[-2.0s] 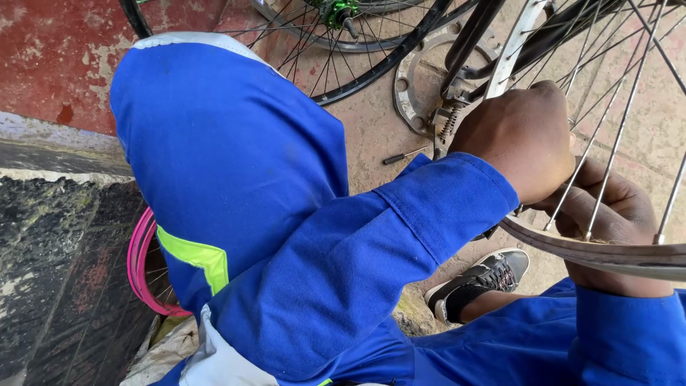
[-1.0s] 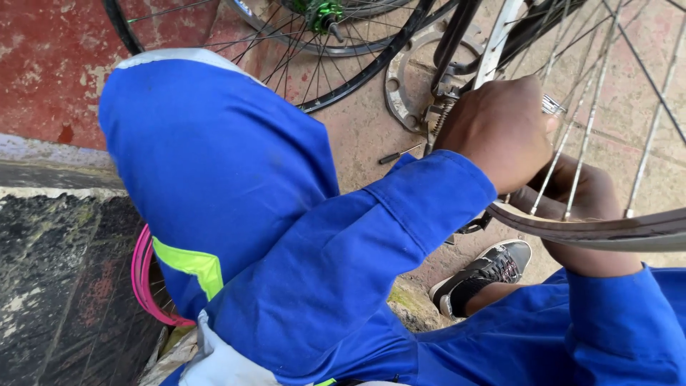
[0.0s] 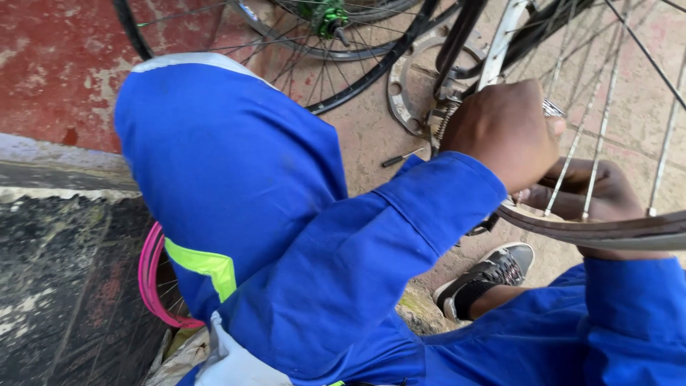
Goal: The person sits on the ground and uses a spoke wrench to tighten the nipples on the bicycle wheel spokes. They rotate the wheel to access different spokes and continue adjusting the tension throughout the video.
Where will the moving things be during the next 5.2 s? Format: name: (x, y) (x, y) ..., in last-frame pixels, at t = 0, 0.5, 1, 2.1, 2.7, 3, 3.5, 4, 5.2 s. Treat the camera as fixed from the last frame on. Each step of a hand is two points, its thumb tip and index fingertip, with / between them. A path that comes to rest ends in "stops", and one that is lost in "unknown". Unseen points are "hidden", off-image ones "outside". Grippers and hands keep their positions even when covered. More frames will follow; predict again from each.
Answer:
silver spoked bicycle wheel: (595, 123) (582, 117) (595, 115) (593, 122) (603, 124) (603, 124) (610, 119) (632, 121) (610, 115)
ring-shaped metal spoke wrench: hidden hidden hidden hidden (546, 166) (543, 167) (572, 160) (576, 157) (579, 164)
left hand: (555, 127)/(529, 122) (530, 149)/(523, 158) (534, 145)/(519, 143) (531, 140)/(519, 138) (501, 110)/(503, 107) (499, 114)/(502, 100) (593, 118)/(535, 146) (656, 18)/(578, 78) (450, 138)/(448, 132)
right hand: (530, 196)/(523, 178) (542, 187)/(541, 177) (538, 183)/(523, 168) (535, 158)/(540, 150) (560, 162)/(574, 148) (554, 162)/(566, 149) (587, 154)/(605, 146) (598, 152)/(619, 141) (605, 155)/(616, 143)

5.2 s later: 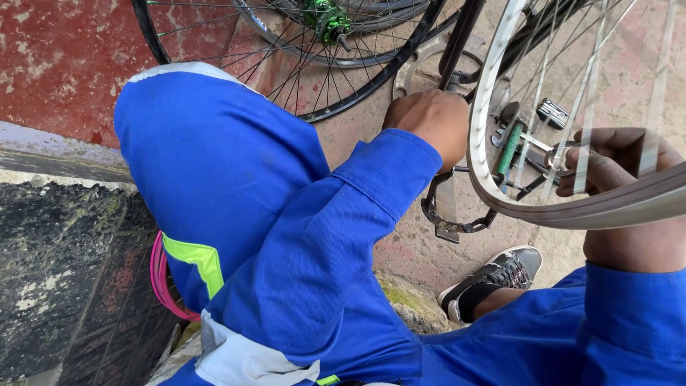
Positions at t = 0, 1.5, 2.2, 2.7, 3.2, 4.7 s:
silver spoked bicycle wheel: (590, 112) (583, 114) (574, 113) (564, 113) (562, 115) (571, 120)
left hand: (441, 138)/(440, 133) (493, 78)/(482, 85) (474, 91)/(472, 92) (524, 38)/(506, 65) (540, 53)/(508, 87) (428, 146)/(428, 143)
right hand: (584, 149)/(595, 138) (545, 195)/(543, 162) (570, 196)/(546, 162) (561, 191)/(544, 163) (557, 188)/(537, 168) (552, 186)/(551, 170)

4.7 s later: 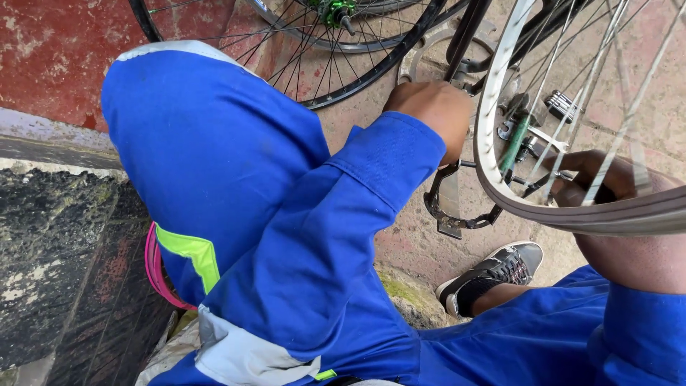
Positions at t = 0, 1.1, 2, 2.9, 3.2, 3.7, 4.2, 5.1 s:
silver spoked bicycle wheel: (593, 115) (583, 113) (576, 115) (573, 116) (580, 118) stops
left hand: (437, 139)/(437, 136) (582, 90)/(537, 98) (599, 37)/(545, 77) (614, 87)/(593, 31) (534, 93)/(523, 75) (542, 74)/(528, 88) (551, 71)/(525, 94) (545, 82)/(539, 104)
right hand: (568, 185)/(567, 168) (559, 191)/(556, 173) (558, 189)/(563, 168) (559, 193)/(550, 166) (570, 194)/(550, 171) (576, 197)/(563, 182) (562, 193)/(563, 174) (561, 190)/(551, 165)

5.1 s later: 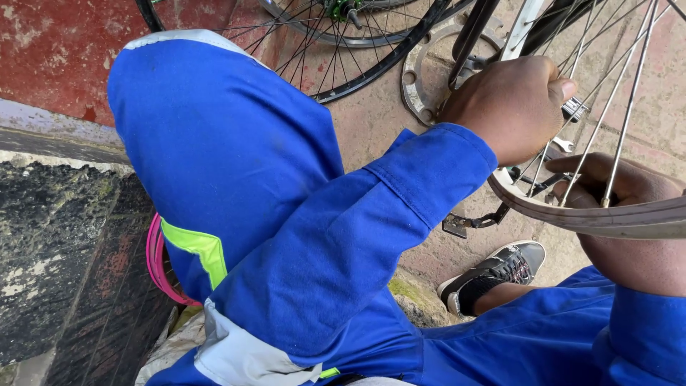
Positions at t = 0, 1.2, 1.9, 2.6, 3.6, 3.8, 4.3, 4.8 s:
silver spoked bicycle wheel: (600, 118) (595, 116) (601, 117) (592, 112) (620, 112) (630, 115) (631, 114) (626, 115)
left hand: (561, 80)/(552, 102) (548, 128)/(559, 117) (550, 118)/(562, 126) (573, 109)/(573, 118) (553, 127)/(564, 124) (558, 120)/(559, 132) (569, 120)/(565, 128) (542, 64)/(544, 63)
right hand: (572, 190)/(562, 165) (544, 163)/(543, 154) (532, 177)/(541, 157) (529, 182)/(544, 165) (542, 158)/(553, 143) (541, 156)/(546, 148) (605, 141)/(611, 136) (601, 143)/(616, 141)

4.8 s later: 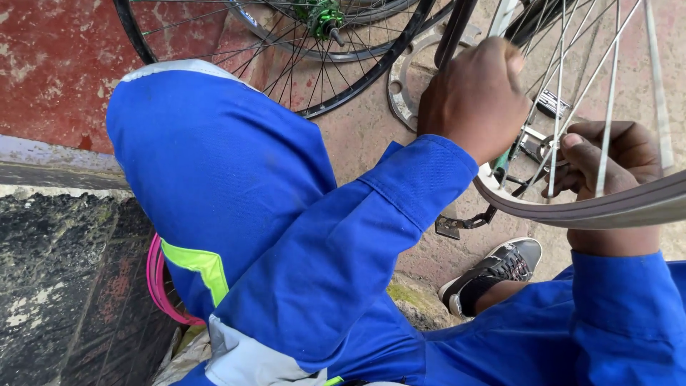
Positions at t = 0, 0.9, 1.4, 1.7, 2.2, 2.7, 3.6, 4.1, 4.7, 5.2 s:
silver spoked bicycle wheel: (592, 112) (589, 112) (582, 113) (583, 115) (587, 113) (581, 113) (586, 113) (583, 115) (575, 115) (588, 113)
left hand: (510, 69)/(513, 68) (514, 97)/(498, 101) (572, 29)/(559, 54) (608, 51)/(560, 54) (507, 91)/(494, 85) (565, 19)/(550, 62) (517, 88)/(492, 85) (535, 41)/(524, 72) (585, 31)/(562, 55) (503, 98)/(479, 78)

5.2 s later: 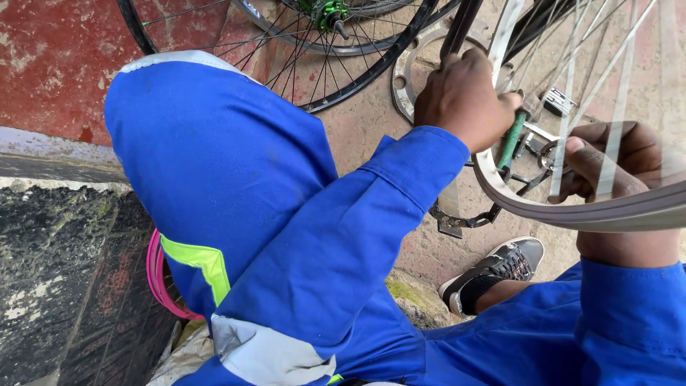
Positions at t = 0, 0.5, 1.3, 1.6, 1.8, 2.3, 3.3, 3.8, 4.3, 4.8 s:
silver spoked bicycle wheel: (592, 114) (582, 114) (584, 116) (585, 115) (584, 116) (582, 114) (581, 112) (573, 115) (582, 112) (574, 116)
left hand: (505, 97)/(481, 77) (606, 34)/(595, 39) (505, 91)/(501, 78) (507, 100)/(496, 90) (498, 104)/(494, 94) (462, 131)/(455, 134) (498, 88)/(490, 85) (595, 25)/(584, 25) (523, 91)/(487, 82) (555, 24)/(530, 75)
right hand: (575, 143)/(588, 140) (589, 137)/(605, 134) (588, 140)/(599, 136) (594, 145)/(600, 137) (588, 140)/(595, 137) (589, 144)/(598, 134) (592, 145)/(596, 139) (589, 140)/(592, 135) (591, 146)/(600, 137) (584, 142)/(592, 142)

